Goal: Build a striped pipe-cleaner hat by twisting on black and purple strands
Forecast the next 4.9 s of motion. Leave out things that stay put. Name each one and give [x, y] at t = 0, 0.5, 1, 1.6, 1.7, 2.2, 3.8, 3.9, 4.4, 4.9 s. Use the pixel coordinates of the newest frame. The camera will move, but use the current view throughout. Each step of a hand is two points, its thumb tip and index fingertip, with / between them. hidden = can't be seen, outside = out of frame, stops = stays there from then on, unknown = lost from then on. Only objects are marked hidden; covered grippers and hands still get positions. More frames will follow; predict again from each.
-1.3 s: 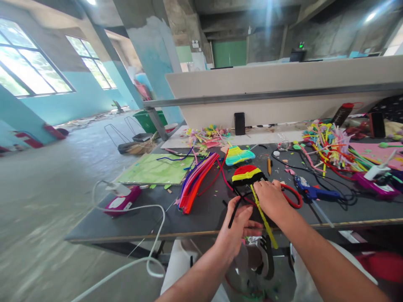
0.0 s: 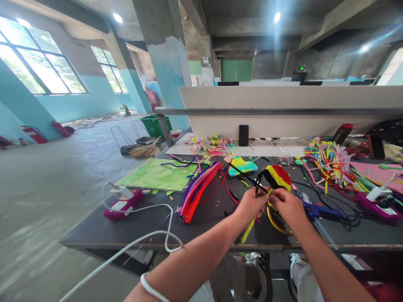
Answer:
red, yellow and black pipe-cleaner hat: [276, 179] [283, 178] [278, 176] [275, 175] [276, 175] [269, 172] [260, 166] [256, 163] [260, 165] [277, 171]
black pipe cleaner: [250, 180] [253, 188] [246, 180] [258, 185] [256, 183] [255, 182] [259, 179] [254, 177] [263, 179] [274, 186]
left hand: [271, 197]/[270, 190] [270, 194]/[274, 194] [271, 194]/[271, 195] [269, 193]/[266, 200] [269, 193]/[266, 199] [264, 189]/[262, 192] [258, 183]/[256, 185] [255, 181]/[254, 184] [258, 183]/[256, 187] [265, 190]/[267, 187]
right hand: [272, 196]/[270, 195] [276, 194]/[276, 189] [274, 191]/[277, 192] [281, 198]/[273, 189] [281, 198]/[274, 190] [290, 193]/[284, 183] [278, 262]/[266, 252] [279, 211]/[272, 212] [279, 191]/[288, 170] [289, 183]/[283, 185]

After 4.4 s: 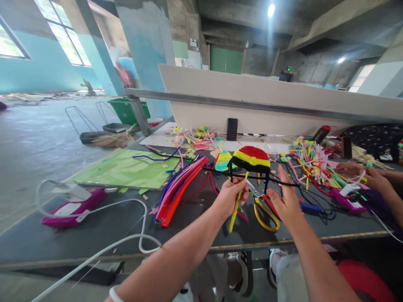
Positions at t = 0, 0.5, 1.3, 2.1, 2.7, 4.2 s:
red, yellow and black pipe-cleaner hat: [251, 162] [267, 169] [259, 176] [258, 178] [257, 191] [260, 194]
black pipe cleaner: [253, 177] [264, 184] [259, 185] [258, 187] [257, 199] [267, 183]
left hand: [248, 181]/[246, 185] [255, 189]/[257, 186] [239, 174]/[237, 175] [240, 175]/[238, 176] [246, 184]/[246, 189] [242, 179]/[240, 182]
right hand: [269, 189]/[279, 168] [278, 181]/[272, 183] [272, 184]/[266, 185] [276, 184]/[269, 182] [273, 180]/[268, 176] [283, 173]/[275, 166]

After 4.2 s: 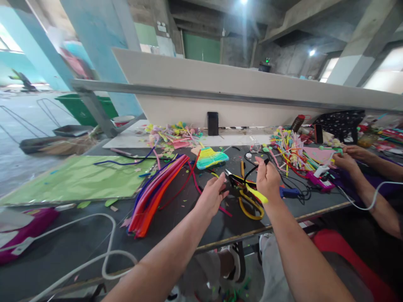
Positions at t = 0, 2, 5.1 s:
red, yellow and black pipe-cleaner hat: [242, 186] [248, 184] [238, 175]
black pipe cleaner: [249, 174] [252, 180] [236, 186]
left hand: [224, 174]/[223, 178] [246, 195]/[243, 193] [221, 202]/[233, 202]

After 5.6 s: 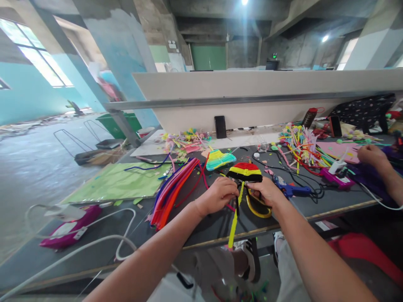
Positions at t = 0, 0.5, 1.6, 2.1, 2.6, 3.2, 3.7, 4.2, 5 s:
red, yellow and black pipe-cleaner hat: [245, 174] [245, 180] [240, 180] [239, 179] [238, 180] [236, 178] [236, 180] [236, 181] [232, 177]
black pipe cleaner: [242, 184] [243, 185] [241, 185] [241, 182] [240, 179] [236, 173] [236, 172] [237, 174] [234, 182]
left hand: [237, 196]/[239, 198] [239, 177]/[237, 177] [234, 181]/[234, 181] [234, 180]/[231, 181] [234, 180]/[231, 180] [234, 176]/[233, 175] [231, 176]/[234, 171] [235, 177]/[233, 180] [223, 183]/[224, 183]

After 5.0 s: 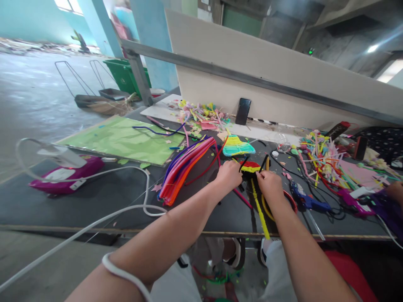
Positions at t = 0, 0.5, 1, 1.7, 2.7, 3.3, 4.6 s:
red, yellow and black pipe-cleaner hat: [250, 170] [251, 170] [257, 162] [270, 164] [285, 167] [281, 168] [283, 172]
black pipe cleaner: [251, 175] [251, 175] [259, 169] [273, 175] [286, 180] [284, 181] [291, 185]
left hand: [241, 173]/[240, 174] [238, 176]/[240, 175] [250, 163]/[243, 153] [264, 171]/[264, 160] [265, 179]/[258, 168] [257, 172]/[254, 172] [260, 167]/[260, 161]
right hand: [258, 173]/[259, 179] [259, 174]/[259, 181] [269, 168]/[266, 174] [275, 182]/[280, 165] [285, 180]/[284, 181] [283, 181]/[282, 183] [284, 183]/[283, 186]

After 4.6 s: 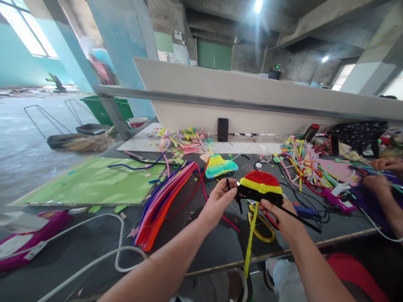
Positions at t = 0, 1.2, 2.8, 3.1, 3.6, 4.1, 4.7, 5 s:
red, yellow and black pipe-cleaner hat: [260, 189] [259, 190] [251, 192] [253, 193] [255, 195] [252, 193] stops
black pipe cleaner: [268, 202] [264, 203] [260, 210] [264, 212] [265, 214] stops
left hand: [235, 190]/[237, 182] [243, 203]/[243, 192] [251, 206]/[249, 202] [253, 209]/[251, 200] [254, 213]/[253, 207] [252, 208]/[251, 203] [246, 203]/[245, 204] [246, 203]/[245, 201]

